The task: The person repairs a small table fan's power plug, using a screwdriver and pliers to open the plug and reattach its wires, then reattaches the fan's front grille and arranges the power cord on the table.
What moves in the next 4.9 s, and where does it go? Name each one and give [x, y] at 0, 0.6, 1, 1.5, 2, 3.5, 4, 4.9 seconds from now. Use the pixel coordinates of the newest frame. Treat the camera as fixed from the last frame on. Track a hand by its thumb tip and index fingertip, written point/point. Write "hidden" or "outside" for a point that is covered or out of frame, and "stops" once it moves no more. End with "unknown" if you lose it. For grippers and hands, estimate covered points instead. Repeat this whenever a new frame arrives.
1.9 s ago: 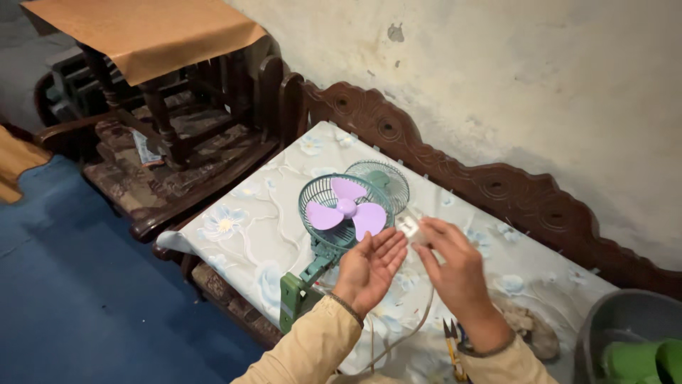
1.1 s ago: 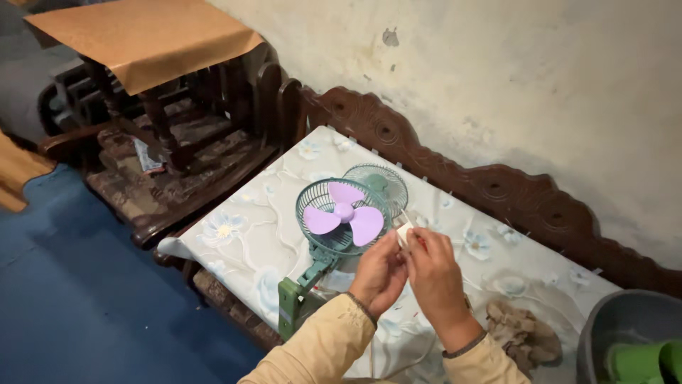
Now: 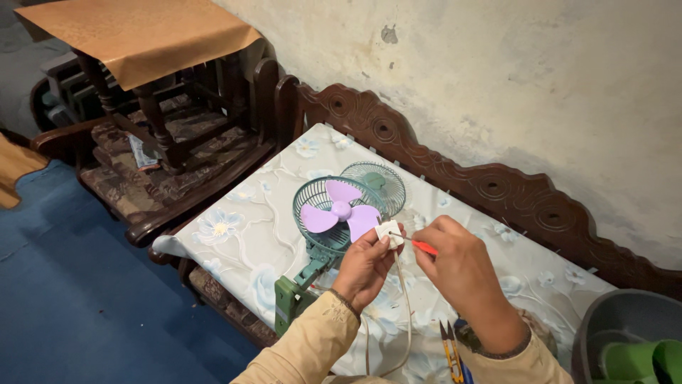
white two-pin plug with cord: [389, 234] [383, 232] [376, 242] [374, 255] [369, 253] [410, 303] [404, 298] [395, 292]
red-handled screwdriver: [418, 244] [418, 240] [408, 254] [399, 252] [392, 249] [423, 303] [426, 297] [423, 290]
left hand: [387, 237]/[397, 226] [384, 236]/[392, 227] [376, 246]/[384, 235] [358, 243]/[378, 248] [355, 240]/[372, 246] [405, 287]/[412, 296] [397, 280]/[405, 286] [390, 275]/[399, 278]
right hand: [414, 248]/[414, 239] [401, 243]/[411, 240] [400, 261]/[395, 247] [388, 257]/[397, 250] [382, 252]/[387, 244] [426, 310]/[434, 311] [414, 309]/[423, 297] [406, 299]/[421, 280]

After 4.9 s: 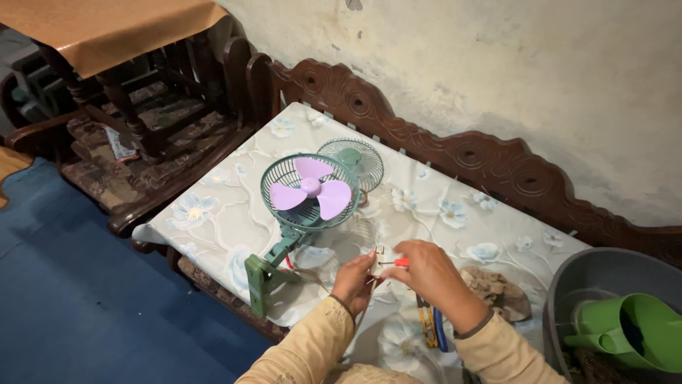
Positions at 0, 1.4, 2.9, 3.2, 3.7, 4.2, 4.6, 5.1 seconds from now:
white two-pin plug with cord: [378, 266] [377, 269] [374, 258] [381, 252] [387, 248] stops
red-handled screwdriver: [400, 261] [388, 266] [402, 263] [407, 262] [416, 259] [412, 259] [403, 251] [416, 260]
left hand: [372, 250]/[382, 253] [372, 253]/[377, 256] [367, 240]/[379, 239] [362, 234]/[380, 239] [380, 247]/[385, 234] [379, 243]/[381, 242] [380, 248]/[381, 243] [383, 249]/[385, 242]
right hand: [383, 271]/[398, 252] [387, 265]/[405, 269] [397, 265]/[394, 245] [382, 258]/[380, 248] [397, 255]/[391, 251] [387, 256]/[391, 242] [385, 257]/[389, 241] [395, 254]/[395, 247]

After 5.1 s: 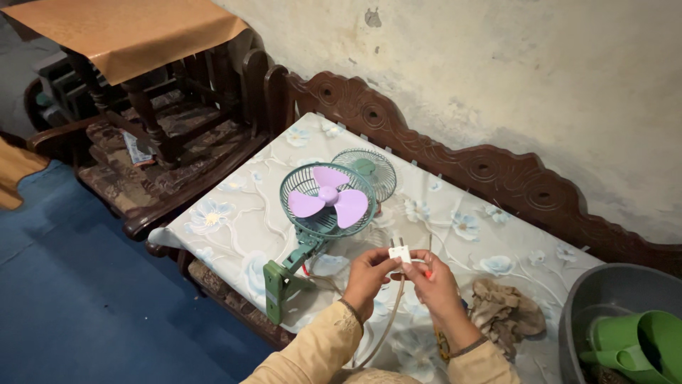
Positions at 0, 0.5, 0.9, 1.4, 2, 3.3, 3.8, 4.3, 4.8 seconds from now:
white two-pin plug with cord: [400, 255] [398, 257] [400, 260] [399, 257] [389, 254] [383, 262] [363, 279] stops
red-handled screwdriver: [428, 271] [428, 273] [423, 278] [433, 260] [416, 280] [422, 254] [393, 253] [397, 261] [381, 277]
left hand: [396, 259]/[397, 253] [397, 260]/[399, 254] [393, 259]/[399, 252] [396, 265]/[391, 255] [391, 261]/[383, 253] [385, 266]/[381, 251] [367, 281]/[362, 265] [362, 272]/[364, 265] [364, 276]/[368, 270]
right hand: [407, 265]/[406, 257] [403, 267]/[403, 258] [402, 270]/[407, 259] [405, 267]/[405, 266] [410, 278]/[403, 266] [408, 254]/[411, 254] [373, 251]/[382, 246] [380, 260]/[383, 253] [367, 281]/[368, 275]

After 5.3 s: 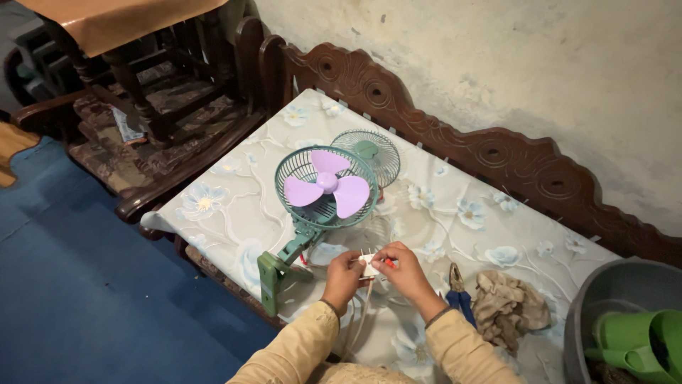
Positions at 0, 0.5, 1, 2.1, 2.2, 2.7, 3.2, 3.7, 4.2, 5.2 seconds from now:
white two-pin plug with cord: [369, 266] [371, 266] [371, 265] [380, 259] [380, 260] [385, 261] [379, 257] [361, 270] [361, 269] [378, 262]
red-handled screwdriver: [388, 262] [390, 261] [393, 258] [405, 281] [405, 279] [412, 255] [411, 247] [410, 240] [390, 257] [400, 257]
left hand: [365, 256]/[368, 251] [370, 257]/[370, 249] [372, 257]/[371, 250] [378, 269]/[379, 258] [380, 269]/[377, 261] [393, 282]/[384, 264] [382, 263]/[375, 258] [353, 258]/[363, 265] [353, 257]/[365, 258] [370, 253]/[380, 259]
right hand: [369, 261]/[370, 257] [368, 261]/[372, 258] [370, 258]/[375, 257] [385, 252]/[381, 254] [386, 252]/[386, 254] [388, 252]/[395, 256] [393, 240]/[389, 252] [400, 243]/[401, 234] [368, 260]/[372, 254] [383, 259]/[382, 244]

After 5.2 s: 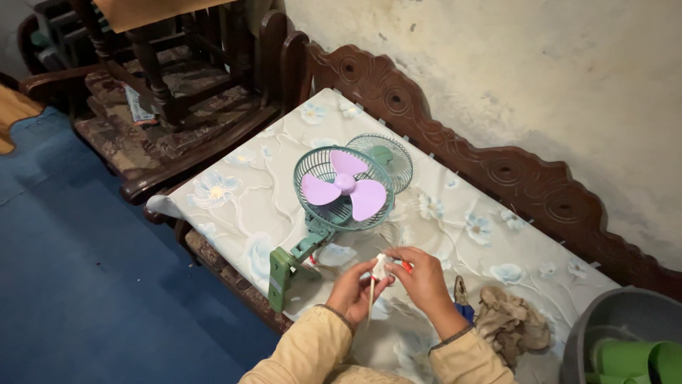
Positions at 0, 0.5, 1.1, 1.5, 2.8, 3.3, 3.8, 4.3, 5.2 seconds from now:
white two-pin plug with cord: [382, 268] [386, 268] [378, 269] [376, 265] [365, 254] [366, 253] [356, 235] [359, 222] [365, 211]
red-handled screwdriver: [405, 265] [411, 261] [405, 265] [404, 261] [389, 266] [390, 265] [395, 257] [402, 252] [409, 244]
left hand: [374, 258]/[383, 265] [376, 259]/[386, 264] [368, 259]/[378, 264] [367, 255]/[374, 257] [354, 243]/[365, 247] [356, 243]/[366, 248] [351, 230]/[348, 238] [356, 222]/[354, 229] [363, 213]/[361, 214]
right hand: [388, 265]/[388, 250] [394, 265]/[387, 254] [384, 269]/[380, 256] [384, 265]/[377, 252] [390, 273]/[389, 264] [393, 272]/[390, 263] [394, 260]/[398, 252] [402, 257]/[404, 245] [404, 246]/[412, 235]

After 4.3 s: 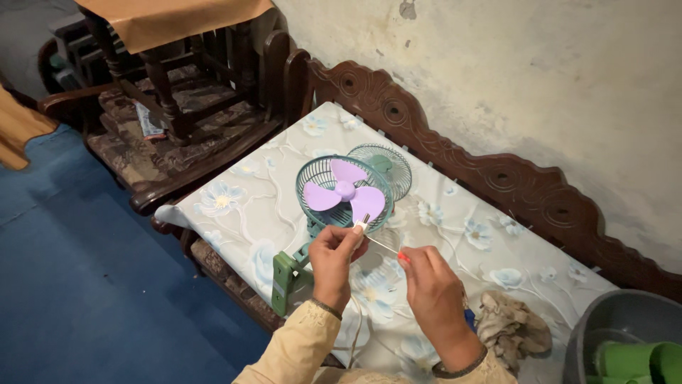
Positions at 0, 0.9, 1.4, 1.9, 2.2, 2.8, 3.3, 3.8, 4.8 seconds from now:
white two-pin plug with cord: [359, 228] [365, 217] [374, 221] [382, 212] [379, 208] [384, 210] [379, 211] [383, 211] [404, 236]
red-handled screwdriver: [401, 256] [407, 247] [411, 264] [410, 255] [410, 246] [424, 257] [417, 265] [423, 266] [444, 288]
left hand: [356, 228]/[355, 235] [363, 219]/[361, 220] [368, 224]/[368, 223] [377, 219]/[376, 216] [375, 214]/[375, 207] [383, 216]/[382, 204] [379, 218]/[380, 204] [380, 222]/[382, 205] [405, 252]/[411, 224]
right hand: [401, 261]/[403, 250] [403, 249]/[409, 239] [410, 247]/[395, 259] [413, 252]/[406, 255] [407, 255]/[411, 242] [412, 250]/[417, 239] [405, 253]/[402, 245] [413, 243]/[398, 253] [433, 257]/[412, 266]

